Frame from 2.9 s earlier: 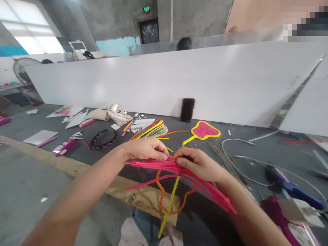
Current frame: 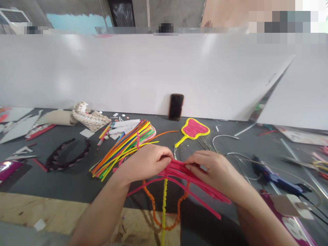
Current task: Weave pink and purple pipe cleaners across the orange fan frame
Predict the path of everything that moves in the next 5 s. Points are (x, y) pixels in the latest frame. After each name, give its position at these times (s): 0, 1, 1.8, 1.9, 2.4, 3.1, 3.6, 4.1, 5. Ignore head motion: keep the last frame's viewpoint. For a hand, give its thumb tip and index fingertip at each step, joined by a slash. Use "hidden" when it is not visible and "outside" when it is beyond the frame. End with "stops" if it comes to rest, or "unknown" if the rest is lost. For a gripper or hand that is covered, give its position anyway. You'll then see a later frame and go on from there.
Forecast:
orange fan frame with pink pipe cleaners and yellow handle: (167, 182) (167, 180) (171, 182) (172, 183) (173, 182) (169, 175) (168, 177) (165, 177) (163, 175)
right hand: (189, 163)/(185, 169) (184, 164)/(184, 171) (186, 168)/(181, 174) (185, 169)/(182, 176) (188, 166)/(182, 175) (186, 160)/(185, 172) (189, 188)/(182, 188) (186, 181)/(177, 183) (187, 183)/(180, 182)

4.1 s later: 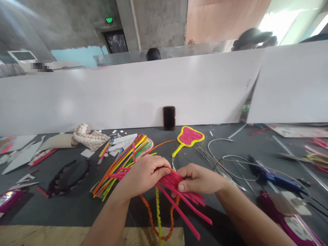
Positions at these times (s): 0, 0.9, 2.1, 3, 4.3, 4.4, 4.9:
orange fan frame with pink pipe cleaners and yellow handle: (161, 187) (159, 186) (162, 181) (165, 181) (170, 174) (170, 174) (170, 177)
left hand: (169, 168)/(171, 174) (168, 165)/(169, 172) (166, 160)/(166, 166) (169, 160)/(169, 166) (159, 156)/(163, 157) (159, 156)/(164, 155) (160, 157)/(165, 150)
right hand: (178, 189)/(173, 193) (179, 190)/(176, 192) (181, 158)/(174, 167) (175, 163)/(176, 166) (184, 157)/(186, 161) (184, 158)/(186, 163) (177, 143)/(175, 156)

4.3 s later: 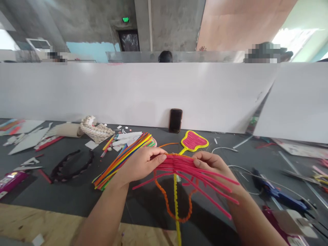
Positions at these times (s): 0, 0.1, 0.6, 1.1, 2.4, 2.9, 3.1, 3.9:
orange fan frame with pink pipe cleaners and yellow handle: (176, 175) (176, 175) (176, 178) (174, 176) (184, 173) (179, 178) stops
left hand: (166, 155)/(169, 157) (167, 155)/(170, 155) (168, 156)/(172, 150) (165, 155)/(170, 151) (170, 148)/(169, 154) (171, 157)/(171, 162) (171, 159)/(170, 163) (177, 160)/(174, 163)
right hand: (192, 159)/(192, 164) (193, 160)/(192, 166) (189, 145)/(182, 158) (170, 159)/(176, 164) (181, 152)/(187, 160) (177, 159)/(181, 166) (178, 160)/(180, 166) (182, 159)/(182, 163)

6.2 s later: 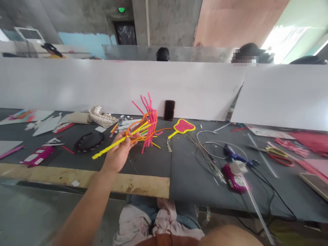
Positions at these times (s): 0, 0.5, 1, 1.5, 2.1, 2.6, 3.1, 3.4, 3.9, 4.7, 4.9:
orange fan frame with pink pipe cleaners and yellow handle: (143, 127) (122, 133) (159, 153) (164, 161) stops
left hand: (129, 137)/(131, 136) (89, 152)/(94, 148) (156, 185)/(162, 181) (160, 191)/(168, 183) (163, 170)/(167, 161) (172, 167)/(167, 152) stops

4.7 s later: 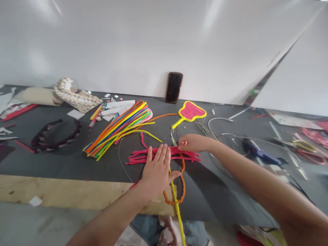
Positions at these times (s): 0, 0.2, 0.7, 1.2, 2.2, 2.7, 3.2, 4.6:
left hand: (180, 171)/(170, 148) (180, 171)/(170, 148) (180, 171)/(170, 149) (181, 171)/(170, 149) (181, 170)/(170, 148) (169, 164)/(165, 147) (164, 160)/(166, 151) (175, 180)/(168, 174)
right hand: (180, 148)/(183, 150) (180, 148)/(185, 149) (176, 146)/(180, 152) (181, 144)/(182, 149) (186, 153)/(181, 143) (173, 166)/(170, 148) (176, 157)/(172, 156) (172, 154)/(174, 159)

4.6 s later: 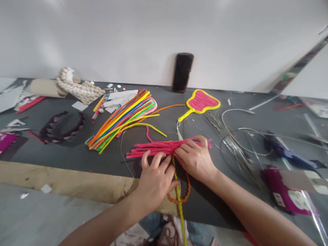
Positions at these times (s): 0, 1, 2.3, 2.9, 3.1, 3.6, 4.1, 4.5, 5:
orange fan frame with pink pipe cleaners and yellow handle: (173, 157) (174, 156) (172, 155) (173, 156) (173, 156) (172, 156) (171, 156) (175, 166) (182, 175)
left hand: (179, 178)/(171, 171) (175, 169)/(175, 161) (178, 179)/(172, 150) (176, 180)/(171, 148) (176, 185)/(171, 150) (167, 148)/(168, 139) (173, 149)/(169, 142) (180, 155)/(179, 147) (191, 165)/(184, 164)
right hand: (177, 150)/(179, 155) (176, 149)/(176, 152) (183, 150)/(175, 148) (168, 168)/(172, 144) (170, 171)/(172, 146) (170, 168)/(172, 145) (212, 133)/(201, 128) (213, 134)/(202, 132) (215, 166)/(199, 167)

